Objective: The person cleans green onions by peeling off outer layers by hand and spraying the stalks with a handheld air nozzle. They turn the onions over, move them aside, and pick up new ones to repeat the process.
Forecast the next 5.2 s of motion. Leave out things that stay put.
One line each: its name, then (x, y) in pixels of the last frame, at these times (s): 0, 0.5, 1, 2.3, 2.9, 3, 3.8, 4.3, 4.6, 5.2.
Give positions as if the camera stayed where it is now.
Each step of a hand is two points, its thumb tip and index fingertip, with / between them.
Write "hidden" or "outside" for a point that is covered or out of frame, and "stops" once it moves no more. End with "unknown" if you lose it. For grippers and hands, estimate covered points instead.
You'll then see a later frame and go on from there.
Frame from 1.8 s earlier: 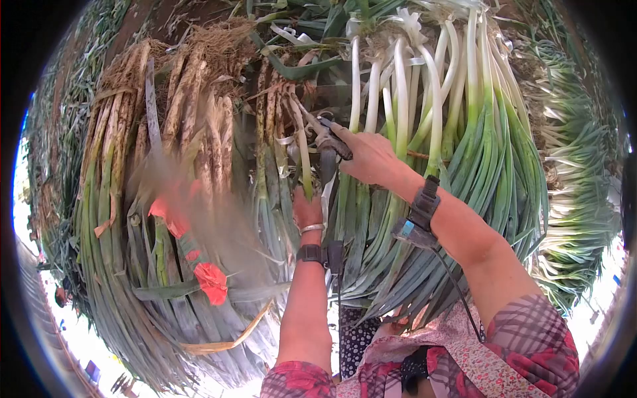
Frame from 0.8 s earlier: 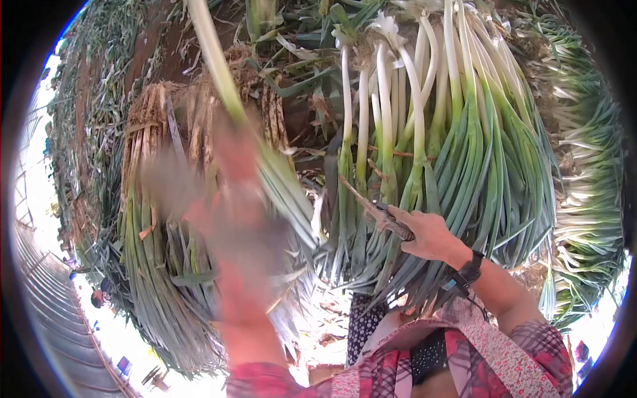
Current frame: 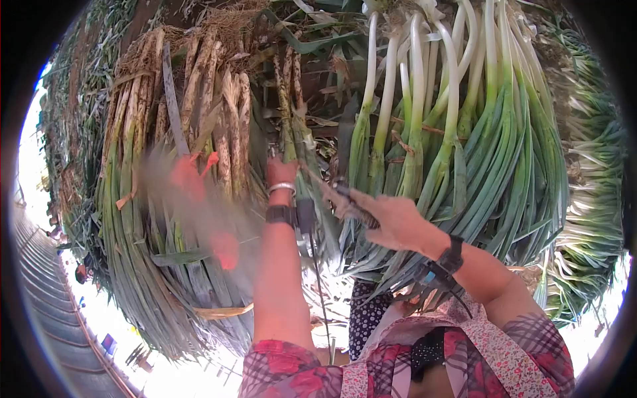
handheld air nozzle: (349, 204) (339, 189) (326, 150) (316, 144) (363, 186) (356, 184) (369, 181) (364, 157) (353, 156) (350, 126)
green onion: (290, 149) (298, 165) (306, 177) (295, 191) (352, 109) stops
green onion: (303, 124) (303, 124) (303, 124) (303, 124) (303, 124) (303, 124) (303, 124) (318, 129) (314, 131) (310, 128)
loose onion leaves and skins: hidden hidden hidden hidden (307, 157) (307, 157) (274, 60) hidden hidden hidden
left hand: (301, 161)/(282, 157) (310, 179)/(296, 171) (317, 193)/(304, 183) (307, 207)/(300, 201) (328, 162)/(309, 158) (316, 168)/(289, 166) (260, 82)/(251, 74) (322, 148)/(305, 141) (315, 142)/(299, 134) (320, 143)/(309, 139)
right hand: (375, 233)/(357, 190) (363, 218)/(347, 177) (347, 181)/(335, 140) (340, 167)/(325, 128) (392, 206)/(375, 168) (383, 203)/(366, 169) (386, 211)/(377, 172) (378, 195)/(372, 154) (371, 182)/(362, 146) (372, 151)/(360, 111)

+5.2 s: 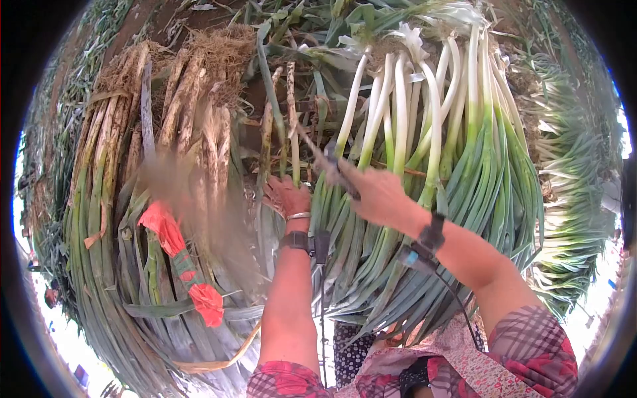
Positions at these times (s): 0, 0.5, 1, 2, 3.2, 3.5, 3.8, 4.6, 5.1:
handheld air nozzle: (336, 172) (322, 144) (346, 122) (309, 238) (295, 148) (323, 137) (339, 154) (415, 196) (437, 148)
green onion: (296, 174) (298, 180) (338, 185) (343, 121) (343, 121) (343, 121) (343, 121) (343, 121) hidden
green onion: (266, 159) (266, 159) (266, 159) (262, 185) (286, 212) (308, 214) (316, 214) (340, 170) hidden
large bunch of peeled green onions: (398, 167) (398, 167) (398, 167) (398, 167) (398, 167) (398, 167) (398, 167) (398, 167) (412, 172)
left hand: (299, 187)/(288, 182) (301, 199)/(289, 190) (325, 209)/(316, 199) (271, 195)/(259, 195) (299, 226)/(292, 219) (312, 230)/(302, 226) (315, 226)/(303, 223) (343, 183)/(320, 171) (369, 164)/(356, 158)
right hand: (359, 198)/(347, 156) (343, 173)/(332, 133) (357, 160)/(351, 120) (333, 259)/(317, 222) (311, 173)/(304, 133) (332, 168)/(332, 131) (351, 182)/(349, 145) (428, 228)/(425, 184) (441, 182)/(450, 162)

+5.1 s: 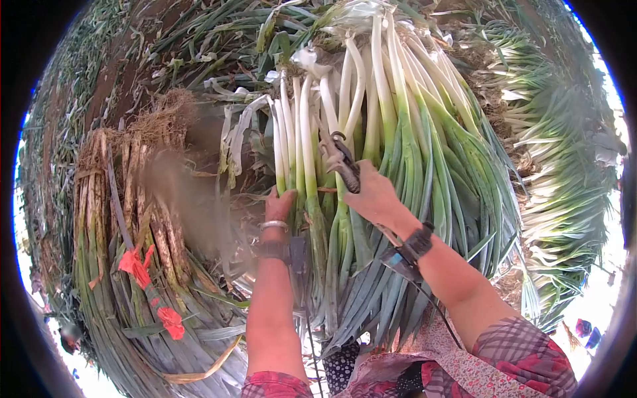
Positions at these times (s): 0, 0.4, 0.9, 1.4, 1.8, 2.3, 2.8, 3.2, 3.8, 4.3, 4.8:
handheld air nozzle: (341, 162) (331, 152) (312, 153) (272, 123) (384, 95) (466, 89) (494, 137) (461, 64) (507, 104) (455, 134) (409, 169)
large bunch of peeled green onions: (311, 194) (307, 185) (302, 189) (268, 184) (395, 40) (437, 123) (445, 135) (449, 141) (445, 137) (455, 124) (455, 124)
left hand: (295, 191)/(288, 186) (297, 172)/(292, 168) (285, 168)/(294, 171) (245, 157)/(258, 153) outside (478, 124)/(439, 108) (432, 187)/(383, 160) (465, 191)/(416, 160) (460, 190)/(412, 160) (461, 189)/(412, 159) (327, 179)/(297, 182)
right hand: (350, 195)/(363, 171) (332, 184)/(347, 162) (316, 183)/(328, 159) (273, 159)/(289, 136) outside (472, 100)/(480, 96) (508, 167)/(509, 146) (467, 93)/(474, 81) (514, 122)/(509, 117) (472, 163)/(468, 142) (431, 194)/(435, 175)

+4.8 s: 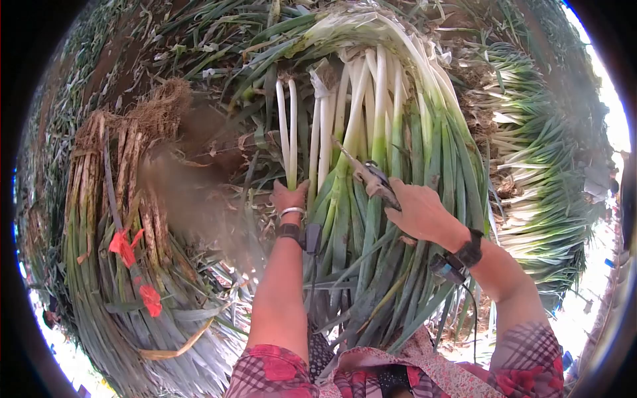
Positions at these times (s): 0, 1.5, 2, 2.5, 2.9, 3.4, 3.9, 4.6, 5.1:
handheld air nozzle: (376, 184) (381, 180) (390, 178) (542, 232) (507, 151) (508, 172) (506, 168) (503, 277) outside
small bunch of peeled green onions: (292, 184) (249, 173) (112, 26) (446, 110) (473, 111) (480, 127) (473, 129) (482, 139) (511, 294)
left hand: (305, 182)/(278, 181) (245, 157)/(248, 154) unknown
right hand: (393, 210)/(400, 193) (388, 208)/(397, 181) (402, 211)/(406, 190) (537, 258)/(539, 229) (513, 177)/(511, 155) (509, 193)/(508, 185) (504, 183)/(499, 182) (498, 298)/(505, 278) outside

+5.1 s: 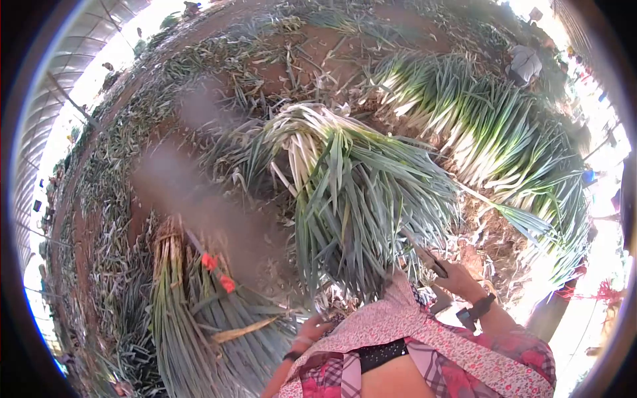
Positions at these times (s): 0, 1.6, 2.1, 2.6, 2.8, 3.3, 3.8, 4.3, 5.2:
handheld air nozzle: (430, 261) hidden hidden hidden hidden (309, 257) (245, 267) (325, 212) hidden
long knife with red-wrapped handle: (209, 262) (209, 262) (209, 262) (209, 262) (209, 262) (209, 262) (209, 262) (209, 262) (256, 248)
bundle of unpeeled green onions: (177, 303) (177, 303) (177, 303) (177, 303) (177, 303) (177, 303) (176, 286) (186, 295) (180, 298)

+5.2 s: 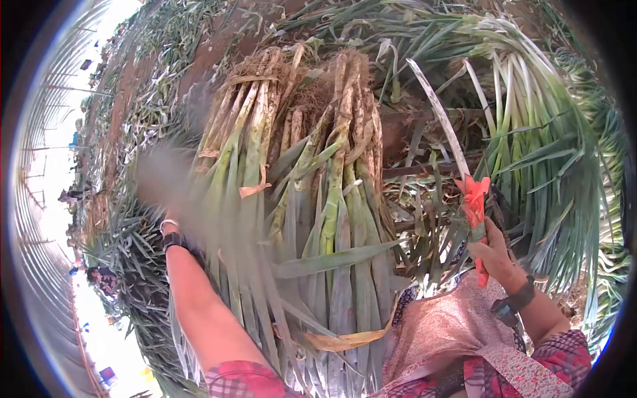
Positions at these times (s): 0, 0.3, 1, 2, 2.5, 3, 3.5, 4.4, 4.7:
long knife with red-wrapped handle: (474, 195) (480, 196) (505, 210) (458, 209) (471, 213) (470, 238) (307, 224) (232, 198) (218, 212)
bundle of unpeeled green onions: (231, 194) (237, 204) (312, 230) (305, 221) (305, 221) (305, 221) (274, 231) (251, 226) (251, 226)
handful of unpeeled green onions: hidden hidden (199, 185) (217, 174) (225, 203) (243, 208) hidden hidden hidden
left hand: (185, 196)/(184, 193) (195, 210)/(192, 206) (362, 253)/(321, 259) (224, 176)/(207, 188) (260, 222)/(239, 219) (213, 198)/(204, 215) (299, 227)/(241, 223) (286, 222)/(252, 219) (279, 215)/(239, 214)
right hand: (470, 246)/(469, 223) (480, 251)/(474, 226) (506, 271)/(502, 240) (466, 269)/(464, 237) (474, 292)/(471, 254) (475, 302)/(473, 265) (356, 309)/(347, 267) (234, 231)/(242, 218) (243, 235)/(252, 214)

